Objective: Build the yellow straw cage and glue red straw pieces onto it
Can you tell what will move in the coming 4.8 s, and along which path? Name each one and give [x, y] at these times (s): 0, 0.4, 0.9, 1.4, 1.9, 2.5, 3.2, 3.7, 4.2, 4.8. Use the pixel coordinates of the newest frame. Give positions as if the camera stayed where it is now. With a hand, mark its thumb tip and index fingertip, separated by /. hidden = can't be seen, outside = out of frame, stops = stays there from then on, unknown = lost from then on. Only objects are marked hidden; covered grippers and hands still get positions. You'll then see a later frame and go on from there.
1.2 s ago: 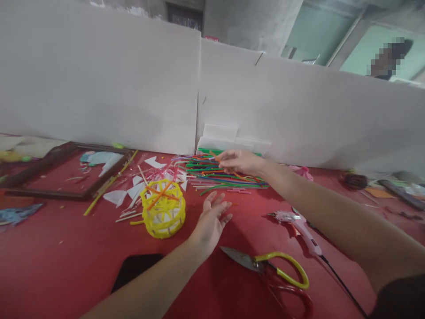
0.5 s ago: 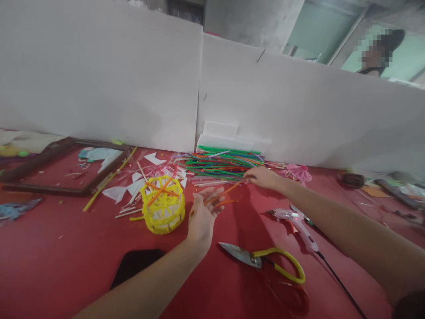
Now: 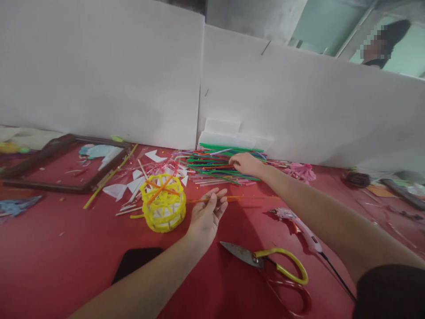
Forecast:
bright orange straw: [219, 199] [222, 200] [234, 205] [236, 207] [239, 208] [238, 209] [227, 210] [240, 236] [232, 232] [235, 234]
long orange straw: hidden hidden hidden hidden [250, 125] [249, 207] [236, 192] [235, 230] [229, 224] [229, 221]
right hand: [235, 165]/[228, 165] [226, 164]/[225, 166] [226, 170]/[221, 169] [229, 157]/[226, 157] [250, 114]/[244, 110] [225, 201]/[230, 206] [220, 171]/[225, 176] [217, 190]/[226, 190] [236, 200]/[236, 203] [223, 204]/[227, 211]

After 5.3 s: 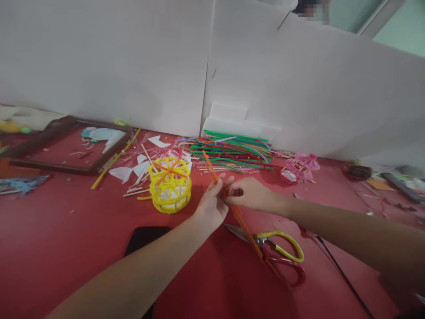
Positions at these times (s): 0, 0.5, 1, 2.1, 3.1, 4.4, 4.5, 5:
bright orange straw: [240, 222] [236, 213] [238, 215] [233, 210] [233, 210] [240, 216] [240, 215] [238, 209]
left hand: [223, 181]/[223, 176] [227, 186]/[225, 178] [222, 185]/[223, 181] [220, 188]/[221, 183] [220, 187]/[221, 183] [227, 189]/[229, 181] [228, 189]/[230, 180] [233, 187]/[240, 178]
right hand: [228, 200]/[232, 203] [230, 195]/[233, 198] [232, 160]/[228, 159] [236, 144]/[231, 142] [231, 151]/[232, 149] [219, 184]/[225, 181] [221, 185]/[226, 181] [234, 180]/[234, 178]

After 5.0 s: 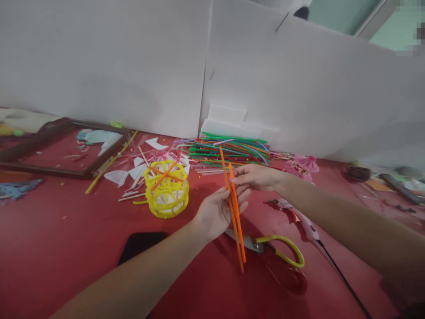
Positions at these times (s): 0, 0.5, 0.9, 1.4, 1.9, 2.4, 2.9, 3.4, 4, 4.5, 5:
bright orange straw: [237, 214] [237, 213] [235, 211] [241, 201] [240, 209] [241, 211] [245, 214] [245, 205] [226, 207] stops
long orange straw: [232, 209] [230, 207] [228, 206] [226, 208] [206, 184] [198, 188] [211, 190] [219, 202] [214, 201] stops
short orange straw piece: hidden hidden hidden hidden hidden [223, 207] hidden hidden [209, 182] stops
left hand: [231, 191]/[239, 181] [236, 193]/[239, 185] [235, 193]/[239, 184] [230, 194]/[232, 191] [213, 179]/[219, 187] [207, 191]/[212, 195] [217, 180]/[217, 190] [230, 188]/[223, 179] [229, 183]/[232, 186] [229, 183]/[228, 191] [229, 183]/[227, 191]
right hand: [232, 183]/[233, 181] [233, 182]/[233, 182] [231, 179]/[234, 181] [247, 174]/[249, 179] [241, 178]/[244, 183] [239, 179]/[242, 185] [235, 177]/[238, 182] [240, 173]/[242, 179] [228, 174]/[232, 179] [221, 149]/[220, 136] [223, 153]/[222, 146]

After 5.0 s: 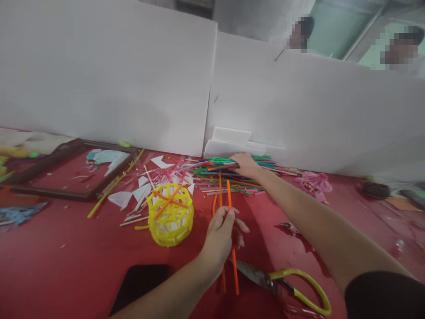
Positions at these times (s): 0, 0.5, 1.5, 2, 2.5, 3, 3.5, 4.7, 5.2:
bright orange straw: [233, 237] [233, 238] [231, 237] [230, 236] [230, 238] [230, 237] [230, 238] [229, 233] [220, 229]
long orange straw: [222, 229] [224, 225] [224, 226] [223, 227] [222, 228] [222, 232] [221, 233] [221, 232] [224, 212]
bunch of multicolored straws: [238, 165] [244, 147] [242, 155] [242, 160] [241, 165] stops
left hand: [237, 207]/[236, 215] [235, 209]/[236, 214] [228, 208]/[230, 211] [224, 210]/[226, 210] [225, 209]/[226, 210] [226, 210]/[227, 210] [226, 208]/[227, 211] [224, 209]/[225, 209] [220, 205]/[219, 202]
right hand: [229, 169]/[227, 162] [239, 152]/[240, 139] [239, 151]/[238, 150] [235, 162]/[231, 164] [220, 169]/[216, 167] [214, 170]/[213, 164] [210, 170]/[210, 165] [231, 152]/[229, 148] [234, 177]/[232, 177]

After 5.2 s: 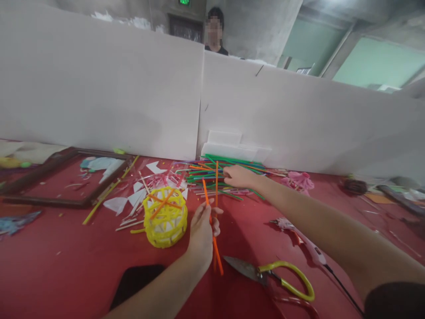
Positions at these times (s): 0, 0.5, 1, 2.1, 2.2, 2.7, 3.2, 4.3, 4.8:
bright orange straw: [213, 229] [219, 228] [225, 228] stops
long orange straw: [216, 213] [219, 204] [225, 201] hidden hidden hidden hidden hidden hidden
right hand: [227, 179]/[225, 180] [216, 185]/[225, 189] [221, 177]/[219, 184] [226, 177]/[221, 174] [223, 176]/[220, 170] [223, 175]/[219, 174] [226, 176]/[222, 175] [221, 178]/[219, 177] [218, 178]/[218, 173]

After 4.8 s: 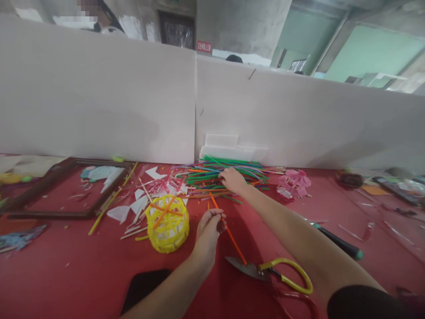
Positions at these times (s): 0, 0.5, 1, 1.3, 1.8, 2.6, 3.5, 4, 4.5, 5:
straight red straw: hidden [241, 136] [233, 175] [219, 212] [209, 207] [221, 230] stops
bent red straw: hidden [247, 139] [248, 190] [252, 204] [266, 168] hidden hidden hidden [252, 160] [253, 155]
left hand: [223, 215]/[221, 214] [223, 215]/[221, 214] [214, 204]/[216, 205] [217, 206]/[216, 202] [218, 206]/[219, 208] [222, 205]/[222, 215] [219, 209]/[219, 216] [218, 209]/[220, 213] stops
right hand: [218, 180]/[217, 174] [242, 141]/[238, 140] [216, 170]/[218, 173] [219, 222]/[210, 215] [255, 139]/[253, 156] [228, 178]/[226, 180] [233, 193]/[230, 194] [232, 188]/[230, 188] [240, 152]/[239, 149] [242, 145]/[247, 143]

